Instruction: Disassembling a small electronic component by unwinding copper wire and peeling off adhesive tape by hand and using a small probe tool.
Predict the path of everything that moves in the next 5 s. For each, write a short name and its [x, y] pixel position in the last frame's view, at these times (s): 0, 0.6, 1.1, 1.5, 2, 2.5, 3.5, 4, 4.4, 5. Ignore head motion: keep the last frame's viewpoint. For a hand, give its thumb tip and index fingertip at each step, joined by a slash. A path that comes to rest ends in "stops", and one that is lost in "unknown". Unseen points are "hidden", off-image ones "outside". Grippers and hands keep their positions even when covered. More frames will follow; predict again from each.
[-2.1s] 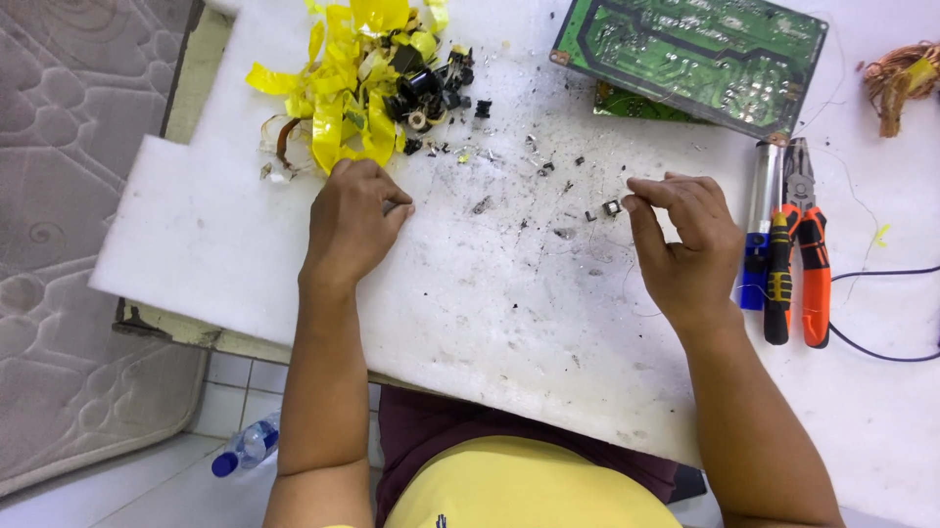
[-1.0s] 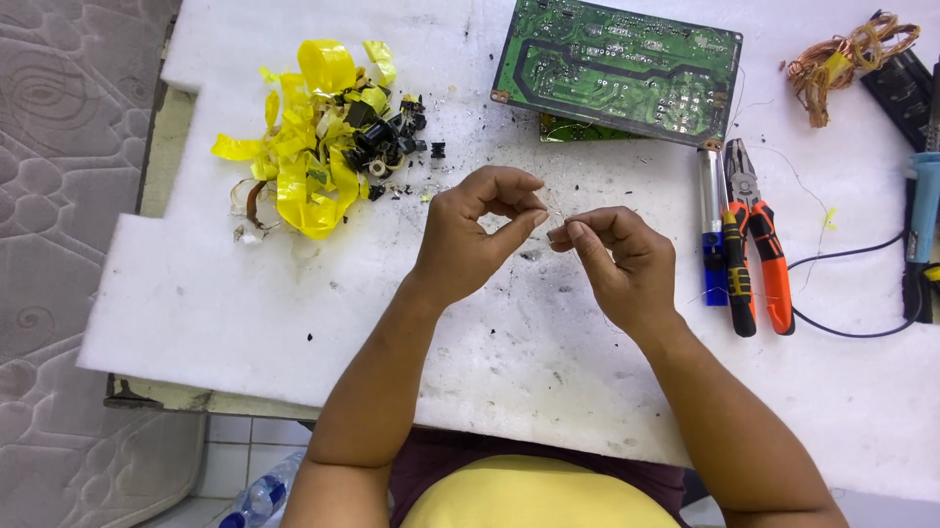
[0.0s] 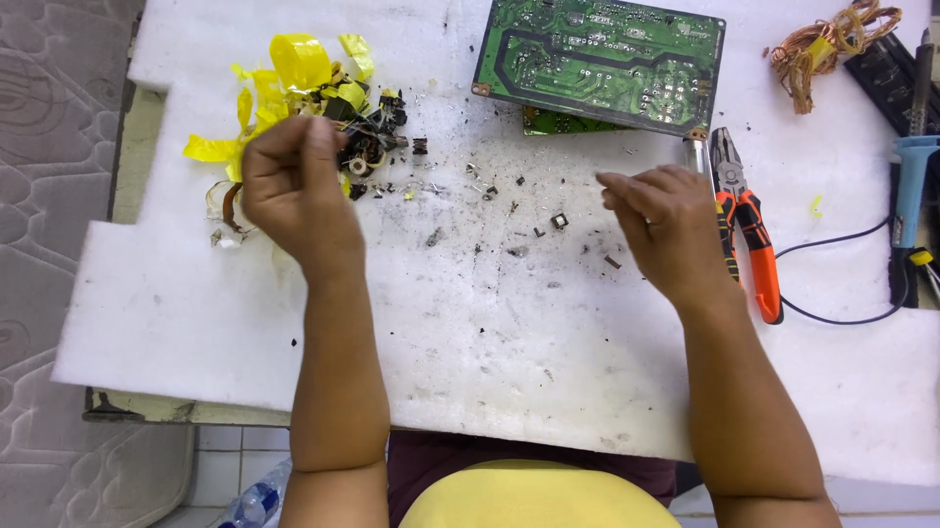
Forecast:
thin copper wire: [470, 155] [557, 209] [571, 222] [565, 242] [567, 235] [538, 207] [576, 221] [585, 230] [529, 222] [582, 243]
left hand: [321, 124]/[313, 127] [540, 215]/[533, 217] [544, 238]/[546, 218] [548, 252]/[556, 241] [553, 261]/[561, 240] [529, 209]/[535, 186] [553, 216]/[568, 200] [560, 253]/[579, 231] [523, 205]/[534, 176] [559, 254]/[587, 240]
right hand: [608, 191]/[600, 180] [577, 237]/[583, 193] [594, 216]/[582, 209] [574, 226]/[561, 229] [576, 217]/[571, 209] [559, 214]/[548, 203] [588, 230]/[581, 222] [597, 219]/[592, 203] [541, 247]/[521, 233] [594, 232]/[586, 231]

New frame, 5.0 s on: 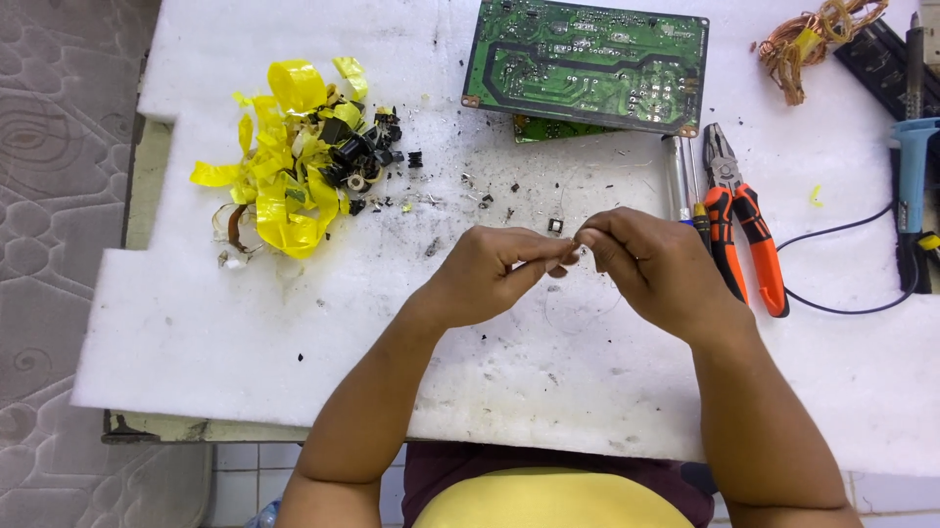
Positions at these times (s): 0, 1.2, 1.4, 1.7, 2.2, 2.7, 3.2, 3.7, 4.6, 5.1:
thin copper wire: [576, 246] [573, 231] [565, 240] [476, 180] [479, 140] [553, 219] [506, 197] [527, 200] [556, 232] [519, 205]
silver and blue desoldering pump: [683, 194] [695, 187] [693, 178] [645, 181] stops
left hand: [553, 258]/[579, 243] [554, 246]/[570, 227] [545, 260]/[563, 250] [346, 151]/[358, 131] [283, 151]/[283, 123] [542, 233]/[555, 219] [494, 196]/[512, 169] [529, 210]/[540, 172] [541, 251]/[569, 231] [522, 228]/[535, 181]
right hand: [587, 234]/[579, 234] [595, 238]/[578, 234] [588, 227]/[580, 220] [626, 226]/[607, 228] [682, 164]/[684, 157] [587, 247]/[559, 200] [553, 228]/[542, 205] [560, 224]/[557, 214] [569, 222]/[568, 214] [541, 257]/[541, 251]

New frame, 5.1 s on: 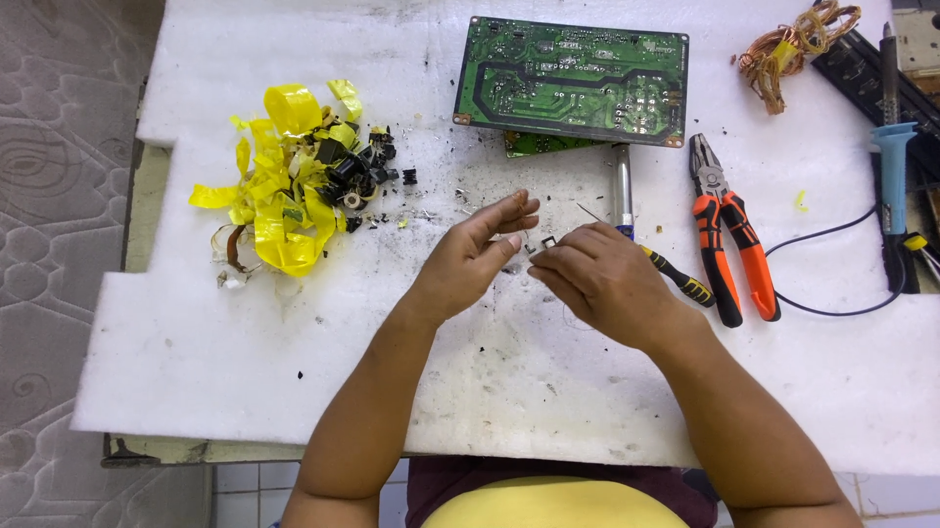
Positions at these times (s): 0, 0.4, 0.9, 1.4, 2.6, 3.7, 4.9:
thin copper wire: [513, 220] [516, 249] [506, 200] [478, 220] [567, 269] [537, 262] [547, 237]
left hand: [516, 242]/[528, 196] [500, 248]/[536, 236] [503, 225]/[519, 183] [458, 213]/[480, 200] [555, 281]/[578, 278] [532, 258]/[550, 251] [547, 246]/[546, 225]
right hand: [535, 270]/[535, 264] [547, 250]/[543, 242] [555, 265]/[547, 254] [534, 261]/[531, 257] [591, 219]/[587, 207] [548, 235]/[535, 232] [557, 215]/[549, 214]

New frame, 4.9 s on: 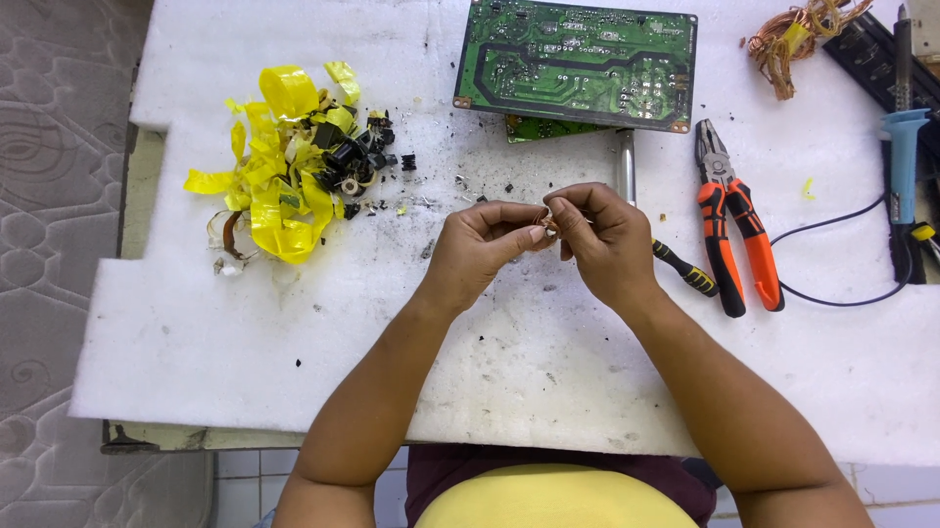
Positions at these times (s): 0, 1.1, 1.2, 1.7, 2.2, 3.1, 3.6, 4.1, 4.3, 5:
thin copper wire: [548, 224] [515, 211] [517, 212] [521, 209] [526, 203] [532, 204] [535, 223] [542, 229] [535, 220] [536, 205]
left hand: [548, 234]/[547, 212] [511, 199]/[516, 190] [510, 200]/[515, 192] [519, 201]/[521, 189] [525, 205]/[524, 193] [520, 205]/[521, 197] [522, 224]/[522, 176] [537, 220]/[537, 207] [523, 206]/[524, 202] [525, 210]/[529, 211]
right hand: [559, 202]/[550, 201] [542, 212]/[533, 198] [537, 214]/[527, 201] [527, 229]/[515, 221] [540, 210]/[533, 201] [560, 202]/[553, 207] [550, 209]/[555, 206] [555, 218]/[543, 217] [556, 214]/[537, 210] [543, 208]/[548, 205]

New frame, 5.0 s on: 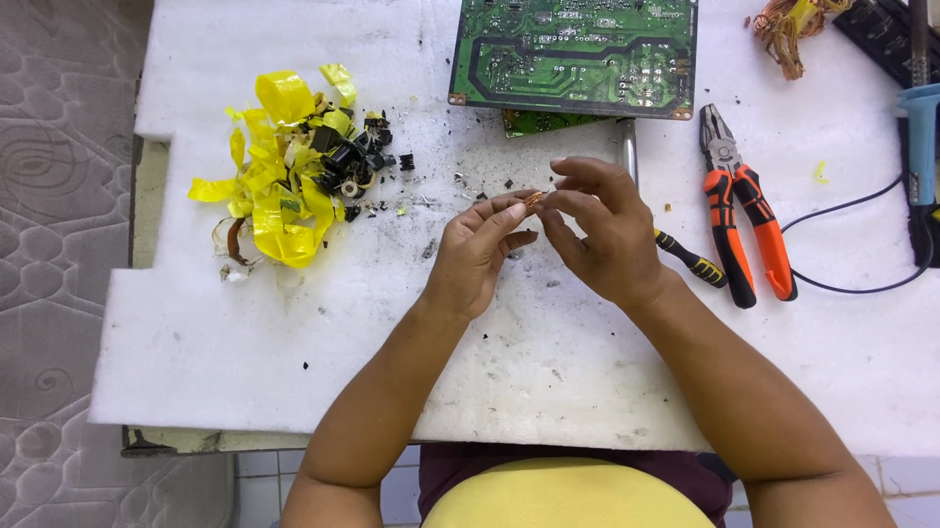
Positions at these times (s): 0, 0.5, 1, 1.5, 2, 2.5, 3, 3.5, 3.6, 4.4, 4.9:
thin copper wire: [533, 201] [530, 211] [535, 199] [520, 201] [527, 194] [531, 201] [531, 208] [537, 224] [541, 226] [523, 212] [532, 202]
left hand: [522, 206]/[527, 206] [527, 210]/[528, 210] [535, 208]/[529, 200] [503, 191]/[509, 195] [518, 198]/[518, 198] [512, 194]/[521, 195] [521, 200]/[520, 207] [525, 212]/[525, 210] [532, 219]/[528, 212] [513, 199]/[511, 181] [517, 202]/[526, 194]
right hand: [541, 203]/[545, 201] [531, 200]/[535, 205] [547, 187]/[546, 189] [524, 212]/[537, 188] [534, 203]/[532, 191] [545, 212]/[549, 168] [536, 205]/[541, 197] [554, 202]/[546, 200] [551, 203]/[543, 200] [534, 222]/[526, 215] [543, 205]/[540, 198]

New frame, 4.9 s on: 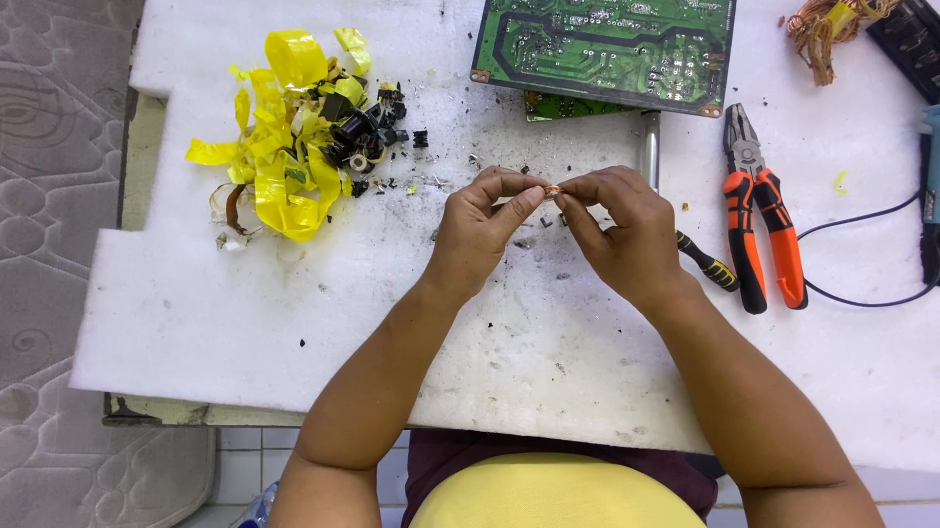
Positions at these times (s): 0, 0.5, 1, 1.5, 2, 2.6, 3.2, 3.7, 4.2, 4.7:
thin copper wire: [552, 191] [551, 196] [556, 211] [529, 186] hidden hidden hidden hidden hidden hidden
small square bobbin component: [562, 219] [562, 220] [562, 221] [562, 222] [561, 186] [541, 175] [528, 178] [533, 180] [536, 184] [539, 189]
black and yellow probe screwdriver: [690, 249] [690, 249] [690, 249] [690, 249] [657, 224] [634, 206] [634, 162] [556, 227] [548, 224] [540, 214]
left hand: [537, 189]/[546, 181] [544, 194]/[547, 191] [552, 201]/[555, 196] [529, 177]/[524, 169] [556, 204]/[562, 171] [538, 193]/[545, 163] [525, 188]/[530, 152] [524, 180]/[538, 165] [530, 189]/[543, 168] [533, 192]/[541, 170]
right hand: [562, 194]/[561, 187] [549, 199]/[554, 187] [569, 198]/[566, 205] [570, 220]/[562, 208] [577, 195]/[572, 166] [616, 215]/[634, 197] [653, 175]/[640, 151] [563, 235]/[551, 178] [563, 232]/[550, 173] [564, 232]/[547, 181]

